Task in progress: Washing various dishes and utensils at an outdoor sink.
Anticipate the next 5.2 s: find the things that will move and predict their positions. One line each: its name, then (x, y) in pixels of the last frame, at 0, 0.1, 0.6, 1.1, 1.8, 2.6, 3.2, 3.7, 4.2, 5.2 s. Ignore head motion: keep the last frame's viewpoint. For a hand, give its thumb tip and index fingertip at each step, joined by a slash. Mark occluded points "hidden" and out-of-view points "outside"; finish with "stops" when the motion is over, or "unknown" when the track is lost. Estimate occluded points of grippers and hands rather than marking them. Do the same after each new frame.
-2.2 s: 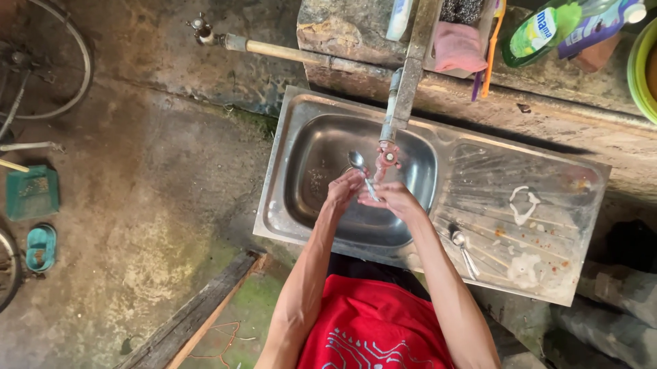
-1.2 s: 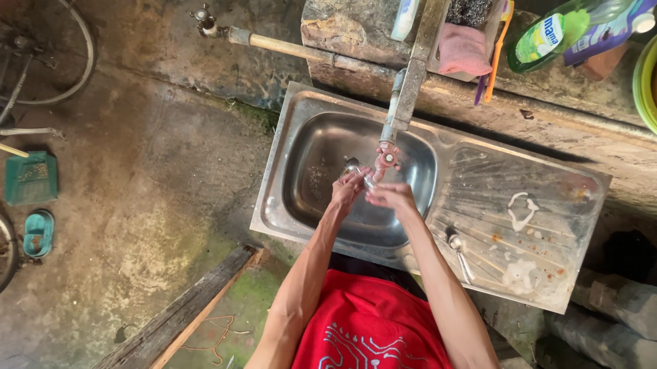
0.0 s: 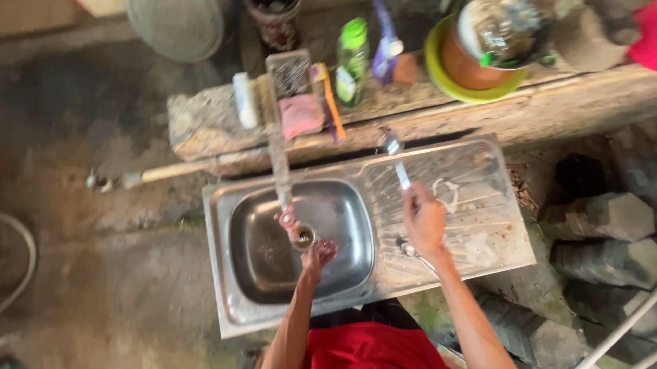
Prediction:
metal spoon: (397, 164) (449, 130) (525, 61) hidden hidden hidden hidden hidden hidden hidden
metal spoon: (419, 258) (419, 258) (419, 258) (419, 258) (419, 258) (400, 247) (311, 244) (292, 229) (306, 240) (287, 231)
left hand: (316, 240)/(325, 240) (319, 241)/(328, 240) (323, 242)/(331, 242) (325, 241)/(333, 241) (377, 230)/(373, 225) (379, 240)/(376, 238) (293, 238)/(292, 233) (292, 226)/(299, 222) (305, 233)/(309, 229) (291, 229)/(293, 220)
right hand: (406, 191)/(404, 191) (446, 162)/(447, 170) (543, 53)/(541, 71) (521, 50)/(514, 57) (461, 140)/(458, 155) (401, 260)/(408, 256) (317, 251)/(319, 252) (305, 222)/(308, 210) (321, 247)/(320, 244) (303, 232)/(304, 230)

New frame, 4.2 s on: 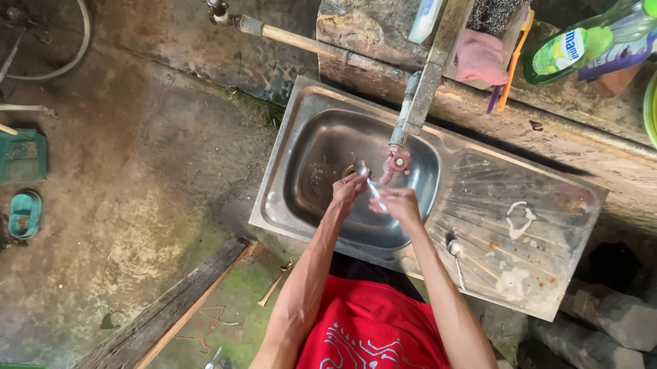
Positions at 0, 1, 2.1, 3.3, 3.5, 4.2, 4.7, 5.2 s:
metal spoon: (371, 184) (358, 165) outside hidden hidden hidden hidden hidden
metal spoon: (458, 261) (458, 261) (458, 261) (458, 261) (441, 238) (378, 186) (370, 181) (367, 168)
left hand: (364, 174)/(369, 173) (355, 163)/(360, 156) (413, 205)/(413, 205) (420, 227)/(418, 226) (413, 208)/(407, 214) (356, 166)/(356, 165) (359, 168)/(354, 155) (365, 161)/(375, 164)
right hand: (377, 198)/(376, 194) (367, 173)/(367, 171) (654, 223)/(653, 231) outside (539, 189)/(537, 191) (379, 191)/(370, 198) (373, 185)/(367, 189) (372, 167)/(368, 169)

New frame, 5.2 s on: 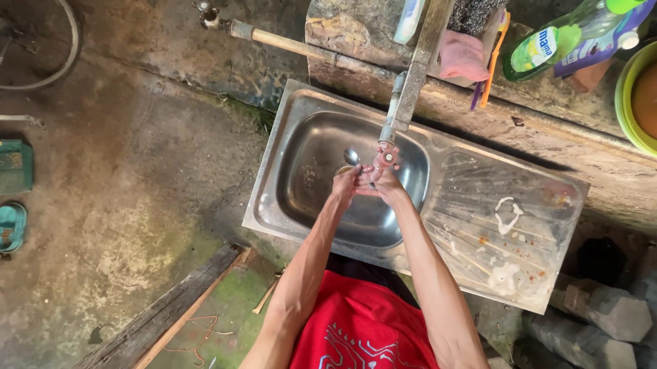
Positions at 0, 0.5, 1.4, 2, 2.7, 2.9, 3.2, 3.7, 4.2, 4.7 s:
metal spoon: (360, 169) (350, 164) (359, 186) (355, 167) (626, 225) outside outside outside hidden hidden
red tap handle: (388, 157) (388, 157) (388, 157) (388, 157) (388, 157) (388, 157) (393, 178) (387, 173) (391, 172) (396, 171)
left hand: (358, 164)/(367, 166) (350, 163)/(359, 161) (355, 176)/(363, 173) (354, 169)/(361, 163) (361, 162)/(361, 162) (375, 166)/(384, 154) (396, 174)/(386, 162) (383, 166)/(385, 158) (421, 177)/(425, 154) (652, 73)/(626, 56)
right hand: (365, 169)/(360, 171) (371, 162)/(354, 175) (366, 206)/(365, 207) (354, 181)/(363, 170) (499, 217)/(496, 214) (648, 205)/(639, 212) outside outside outside outside

